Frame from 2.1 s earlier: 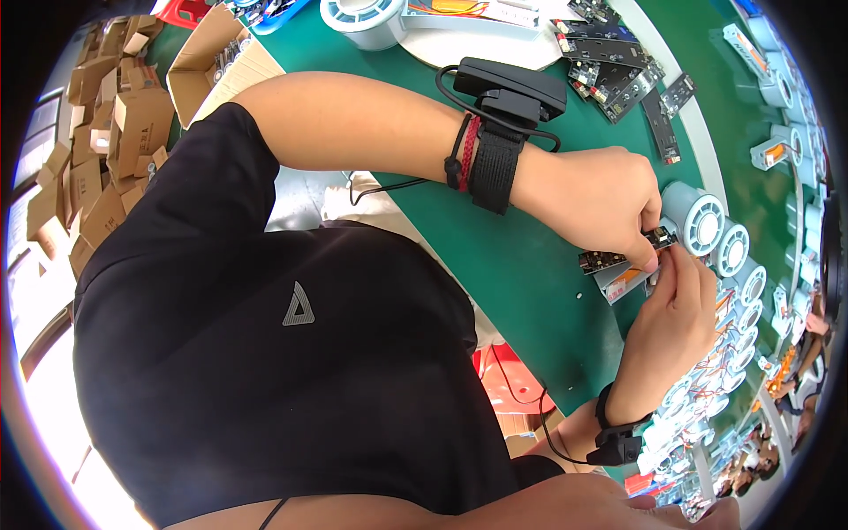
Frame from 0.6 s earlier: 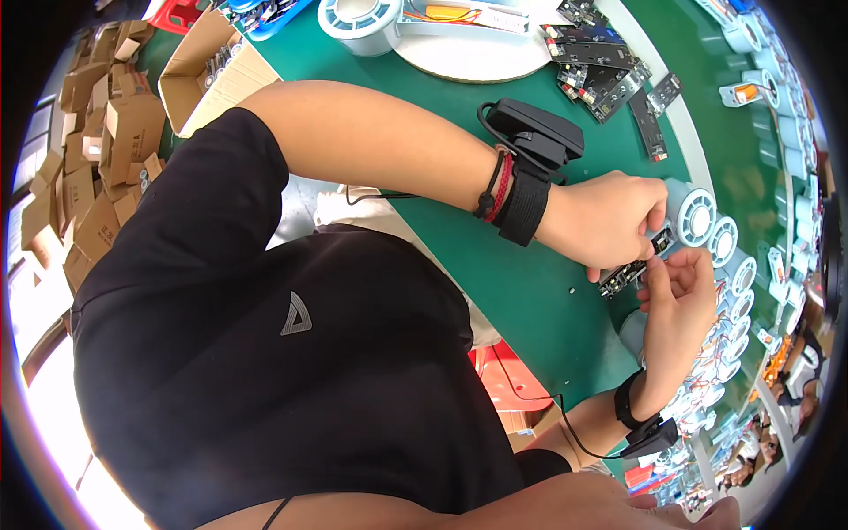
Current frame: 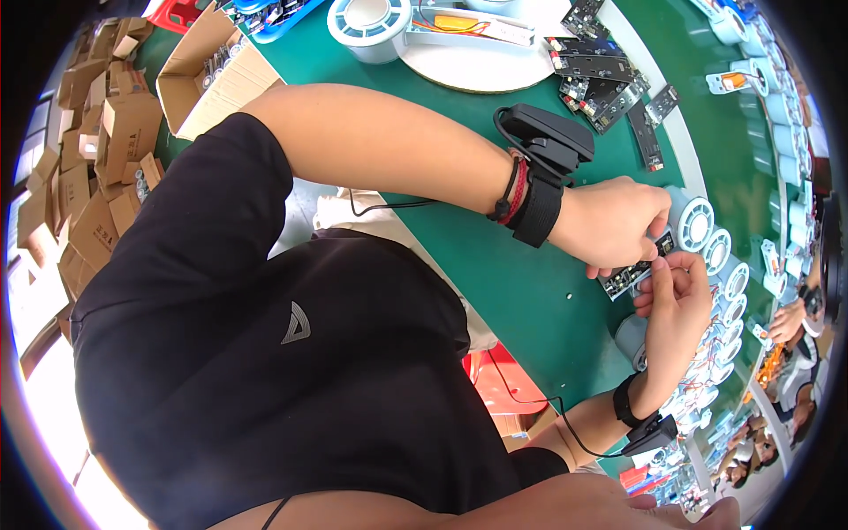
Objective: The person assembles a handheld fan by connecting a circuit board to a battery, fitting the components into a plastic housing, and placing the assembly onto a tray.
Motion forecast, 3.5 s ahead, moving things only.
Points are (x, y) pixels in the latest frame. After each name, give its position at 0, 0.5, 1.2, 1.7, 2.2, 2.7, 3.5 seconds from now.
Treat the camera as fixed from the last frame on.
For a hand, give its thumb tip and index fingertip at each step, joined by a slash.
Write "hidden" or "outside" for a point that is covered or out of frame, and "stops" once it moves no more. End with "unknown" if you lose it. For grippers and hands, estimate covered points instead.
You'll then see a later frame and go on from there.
light blue fan housing with battery: (681, 227) (684, 230) (709, 170) (731, 112) stops
black circuit board: (636, 269) (641, 280) (698, 209) (716, 165) (731, 113) stops
light blue fan housing with battery: (714, 253) (714, 253) (714, 253) (701, 250) (673, 270) (706, 244) (693, 230)
black circuit board: (661, 105) (661, 105) (661, 105) (661, 105) (727, 213) (671, 272) (681, 229)
left hand: (651, 254)/(640, 238) (650, 265)/(643, 246) (663, 279)/(670, 255) (638, 280)/(636, 271) (710, 243)/(746, 198) (662, 284)/(689, 252) (672, 243)/(686, 223)
right hand: (660, 258)/(662, 266) (665, 263)/(663, 271) (734, 205)/(746, 171) (700, 92)/(705, 77) (722, 205)/(730, 195) (676, 286)/(683, 280) (709, 260)/(712, 249)

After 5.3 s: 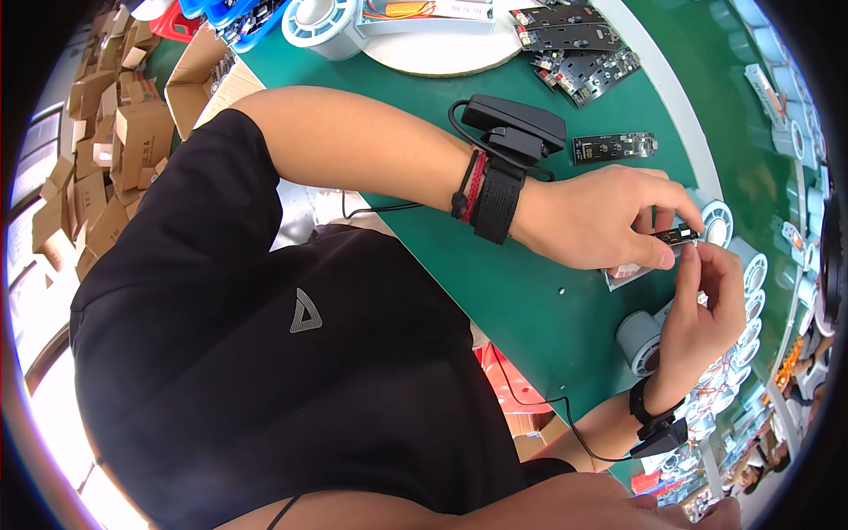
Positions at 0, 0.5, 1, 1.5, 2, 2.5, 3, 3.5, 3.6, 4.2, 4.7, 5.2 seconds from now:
black circuit board: (666, 237) (659, 256) (659, 239) (669, 245) (669, 231) (668, 235) (678, 254) (676, 251) (674, 247) (667, 243) (664, 227) (661, 237)
left hand: (662, 266)/(689, 231) (657, 285)/(673, 264) (656, 266)/(685, 238) (654, 263)/(691, 249) (660, 249)/(696, 242) (662, 252)/(700, 247) (660, 251)/(693, 253) (654, 260)/(684, 244) (655, 260)/(683, 242) (652, 269)/(688, 256) (651, 245)/(687, 246) (648, 238)/(685, 258)
right hand: (686, 250)/(694, 251) (684, 267)/(695, 265) (693, 291)/(706, 280) (697, 262)/(702, 253) (703, 258)/(706, 258) (697, 267)/(702, 258) (690, 273)/(689, 264) (688, 267)/(685, 253) (691, 265)/(688, 249) (701, 256)/(704, 239) (689, 254)/(693, 248) (679, 258)/(699, 266)

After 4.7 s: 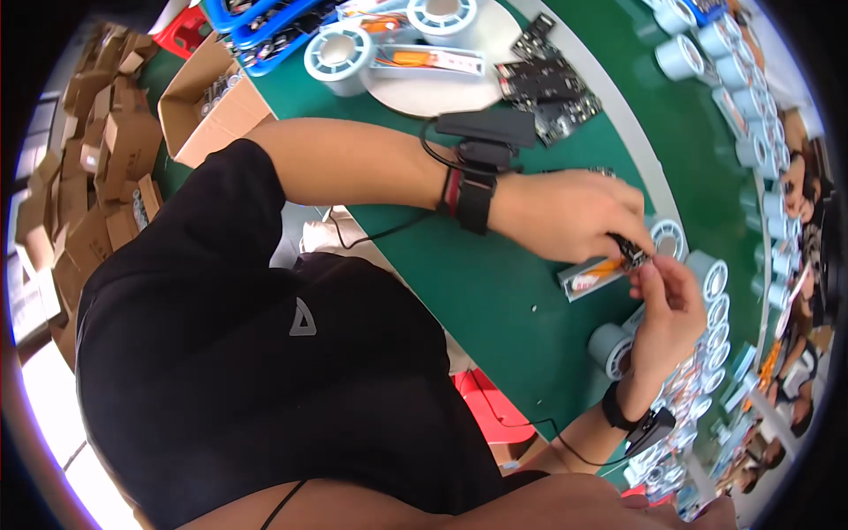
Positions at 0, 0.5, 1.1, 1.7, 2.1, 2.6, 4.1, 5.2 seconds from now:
black circuit board: (627, 248) (625, 258) (627, 244) (631, 265) (625, 262) (622, 262) (619, 285) (582, 288)
light blue fan housing with battery: hidden hidden hidden hidden (708, 253) (708, 253) (708, 253) (761, 293)
left hand: (613, 259)/(646, 257) (611, 254)/(645, 267) (607, 252)/(637, 271) (613, 269)/(636, 262) (620, 286)/(633, 264) (625, 278)/(622, 259) (636, 268)/(631, 257) (618, 276)/(620, 261)
right hand: (649, 266)/(654, 261) (641, 270)/(659, 275) (640, 276)/(662, 291) (645, 278)/(660, 274) (640, 274)/(644, 263) (651, 273)/(650, 266) (706, 259)/(718, 234) (753, 307)/(766, 306)

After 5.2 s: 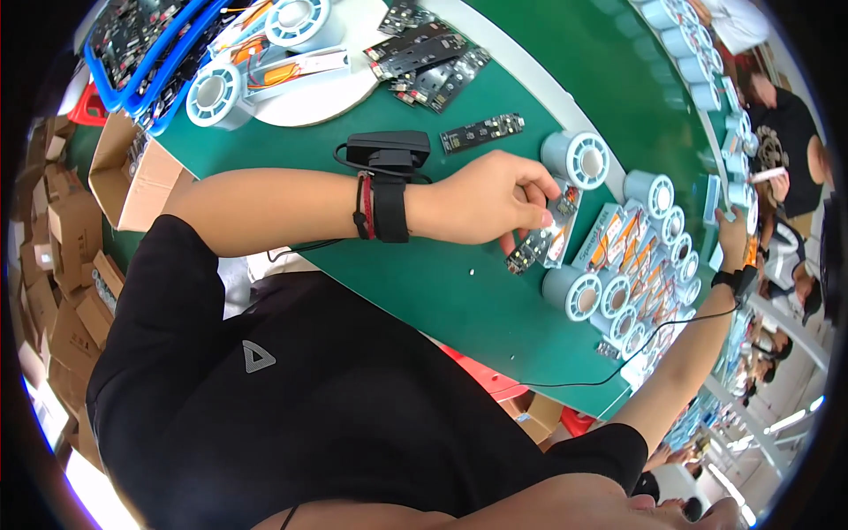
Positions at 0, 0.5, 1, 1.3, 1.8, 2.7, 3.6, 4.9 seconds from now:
light blue fan housing with battery: (571, 180) (571, 180) (571, 180) (571, 180) (581, 183) (584, 178) (657, 83) (601, 46)
black circuit board: (541, 235) (528, 251) (537, 242) (555, 236) (536, 227) (544, 230) (643, 89) (581, 49)
black circuit board: (482, 132) (482, 132) (482, 132) (482, 132) (482, 132) (482, 132) (482, 132) (618, 191)
light blue fan housing with battery: (637, 205) (637, 205) (637, 205) (637, 205) (637, 205) (637, 205) (637, 205) (573, 197)
light blue fan housing with battery: (717, 212) (745, 186) (722, 229) (722, 229) (722, 229) (722, 229) (722, 229) hidden
left hand: (553, 223)/(555, 207) (543, 226)/(546, 212) (548, 231)/(555, 213) (567, 222)/(570, 204) (561, 207)/(560, 188) (561, 216)/(562, 190) (629, 99)/(638, 76) (544, 221)/(553, 188)
right hand: (722, 217)/(735, 215) (741, 205)/(755, 190) (721, 320)/(726, 317) (609, 236)/(612, 224) (589, 207)/(593, 205) (586, 206)/(592, 218) (580, 272)/(621, 267) (606, 207)/(619, 213)

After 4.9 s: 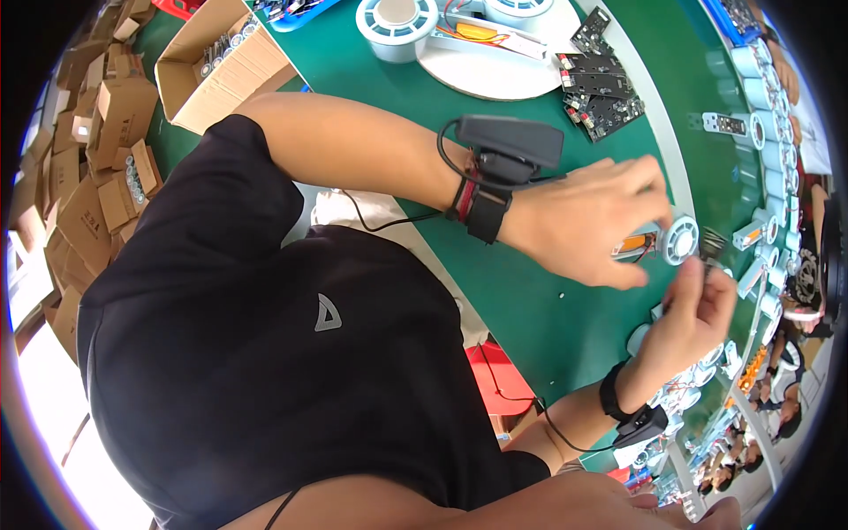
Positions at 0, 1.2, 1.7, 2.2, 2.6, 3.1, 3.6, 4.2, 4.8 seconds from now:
black circuit board: (709, 252) (650, 217) (648, 225) (649, 225) (644, 226) (637, 222) (632, 226) (631, 226) (633, 214)
left hand: (635, 256)/(653, 229) (657, 243)/(668, 220) (653, 251)/(664, 234) (653, 251)/(662, 235) (641, 245)/(649, 233) (636, 245)/(647, 229) (625, 250)/(640, 224) (624, 249)/(634, 225) (636, 242)/(661, 226)
right hand: (686, 261)/(693, 270) (662, 241)/(670, 236) (662, 241)/(670, 236) (661, 242)/(667, 237) (656, 237)/(662, 233) (646, 237)/(658, 229) (637, 240)/(648, 232) (639, 245)/(653, 239) (646, 269)/(653, 265)

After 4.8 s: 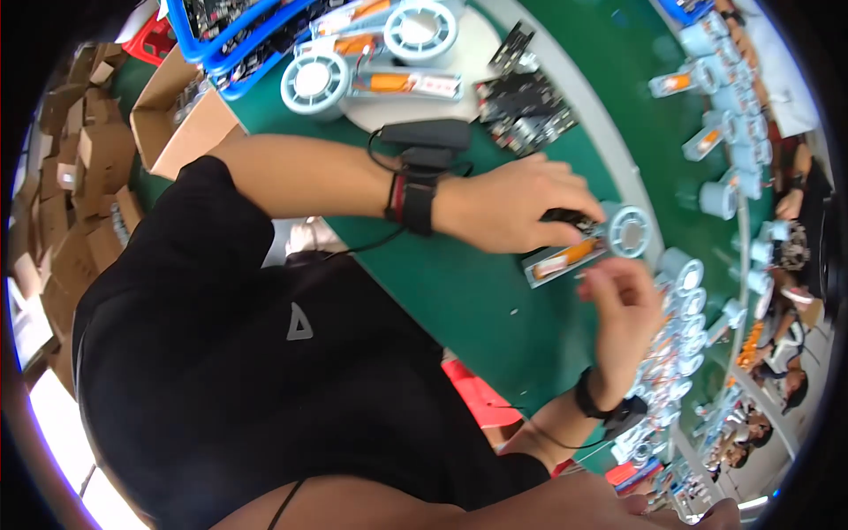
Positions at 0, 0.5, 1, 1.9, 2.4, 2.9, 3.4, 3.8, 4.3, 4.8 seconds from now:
black circuit board: (567, 217) (578, 235) (589, 245) (595, 215) (578, 225) (576, 243) (580, 235) (581, 244) (587, 236) (592, 245)
left hand: (572, 245)/(599, 225) (568, 251)/(602, 238) (575, 253)/(607, 244) (595, 236)/(602, 219) (572, 247)/(589, 224) (566, 257)/(598, 243) (576, 262)/(604, 245) (575, 273)/(590, 250) (584, 264)/(603, 236) (592, 269)/(603, 246)
right hand: (591, 270)/(599, 264) (601, 254)/(604, 246) (607, 257)/(604, 242) (589, 252)/(600, 260) (604, 257)/(609, 258) (605, 252)/(614, 246) (600, 253)/(610, 249) (606, 251)/(610, 239) (609, 260)/(619, 240) (600, 267)/(608, 258)

